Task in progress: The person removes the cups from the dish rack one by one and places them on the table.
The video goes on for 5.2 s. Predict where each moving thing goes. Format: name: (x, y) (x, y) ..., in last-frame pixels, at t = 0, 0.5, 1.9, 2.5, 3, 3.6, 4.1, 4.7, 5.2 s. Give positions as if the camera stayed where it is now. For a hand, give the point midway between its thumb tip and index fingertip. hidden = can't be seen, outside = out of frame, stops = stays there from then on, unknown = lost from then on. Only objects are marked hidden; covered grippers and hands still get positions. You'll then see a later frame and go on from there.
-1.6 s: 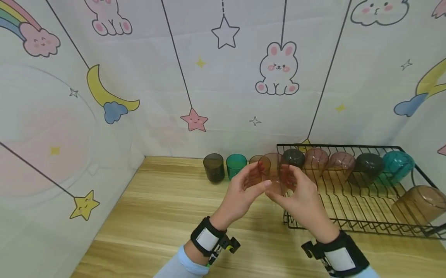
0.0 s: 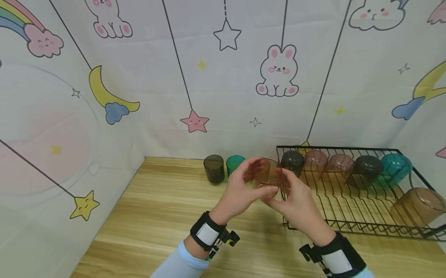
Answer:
pink translucent cup: (267, 178) (216, 160) (192, 168) stops
amber translucent cup: (417, 208) (417, 208) (417, 208) (417, 208) (417, 208) (417, 208) (417, 208) (404, 204) (387, 191)
left hand: (263, 172) (212, 152) (190, 162) (189, 162) (204, 154) (248, 182) (253, 193) stops
right hand: (265, 182) (296, 173) (301, 186) (301, 186) (320, 182) (388, 181) (399, 189) (402, 196) (380, 186)

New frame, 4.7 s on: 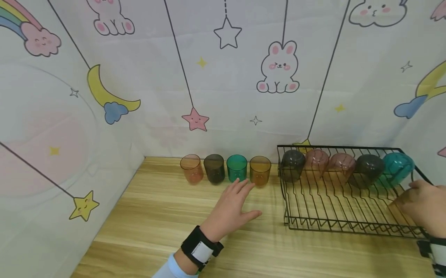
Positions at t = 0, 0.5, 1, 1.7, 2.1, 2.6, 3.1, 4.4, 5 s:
amber translucent cup: (407, 205) (390, 192) (340, 183) (284, 174) (278, 172) (279, 174) (278, 176) (274, 181) (269, 182)
left hand: (253, 196) (251, 194) (253, 192) (265, 192) (263, 188) (254, 175) (255, 174) (267, 172) (268, 175)
right hand: (404, 196) (382, 186) (328, 177) (279, 170) (278, 172) (276, 176) (275, 178) (268, 183) (265, 185)

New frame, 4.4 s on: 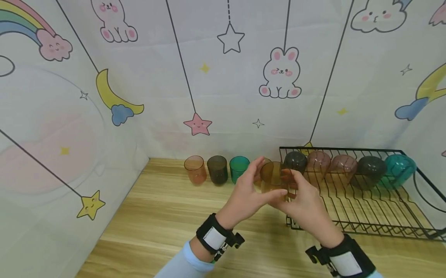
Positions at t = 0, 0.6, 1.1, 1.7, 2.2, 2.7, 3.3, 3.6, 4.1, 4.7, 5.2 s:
amber translucent cup: (275, 180) (271, 180) (246, 161) (172, 151) (171, 166) (175, 168) stops
left hand: (269, 172) (270, 175) (243, 155) (168, 145) (168, 159) (171, 162) (168, 163) (174, 154) (216, 169) (236, 186) (245, 192)
right hand: (270, 183) (267, 185) (274, 182) (294, 181) (296, 182) (298, 182) (301, 184) (315, 178) (334, 162) stops

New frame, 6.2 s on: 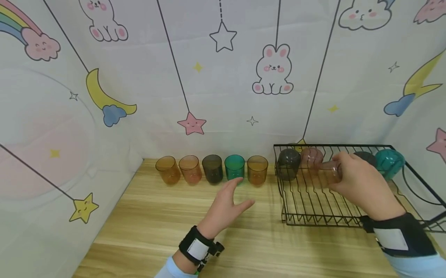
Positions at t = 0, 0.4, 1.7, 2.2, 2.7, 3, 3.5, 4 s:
pink translucent cup: (323, 175) (310, 170) (277, 173) (279, 179) (276, 182) (273, 183) (254, 178) (171, 178)
left hand: (244, 187) (247, 186) (259, 178) (264, 180) (269, 179) (271, 180) (246, 173) (169, 172)
right hand: (326, 174) (309, 172) (272, 177) (272, 181) (269, 185) (267, 187) (273, 183) (292, 176)

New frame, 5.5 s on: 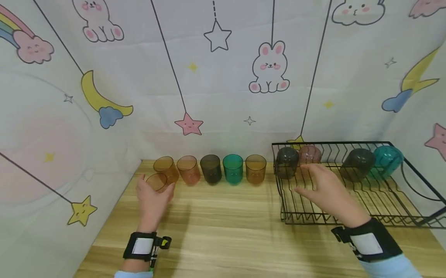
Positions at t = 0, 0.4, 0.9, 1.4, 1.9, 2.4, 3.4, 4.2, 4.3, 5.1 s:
dark gray translucent cup: (286, 162) (286, 162) (286, 162) (282, 164) (282, 166) (285, 176) (282, 170) (268, 168) (269, 169) (268, 174)
left hand: (159, 178) (212, 175) (240, 179) (244, 184) (244, 188) (245, 188) (253, 186) (257, 183) (255, 181) (254, 176)
right hand: (291, 175) (287, 170) (281, 159) (277, 157) (277, 159) (280, 167) (279, 170) (267, 170) (267, 170) (265, 176)

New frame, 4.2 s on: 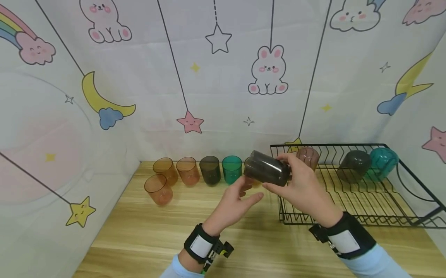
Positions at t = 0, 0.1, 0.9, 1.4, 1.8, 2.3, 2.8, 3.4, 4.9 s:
dark gray translucent cup: (268, 168) (268, 169) (267, 174) (268, 177) (266, 178) (266, 179) (263, 179) (227, 173) (184, 185)
left hand: (256, 184) (254, 181) (253, 176) (256, 176) (256, 170) (261, 171) (259, 172) (225, 167) (180, 179)
right hand: (266, 171) (266, 171) (263, 177) (262, 180) (261, 180) (260, 182) (259, 183) (275, 177) (279, 180)

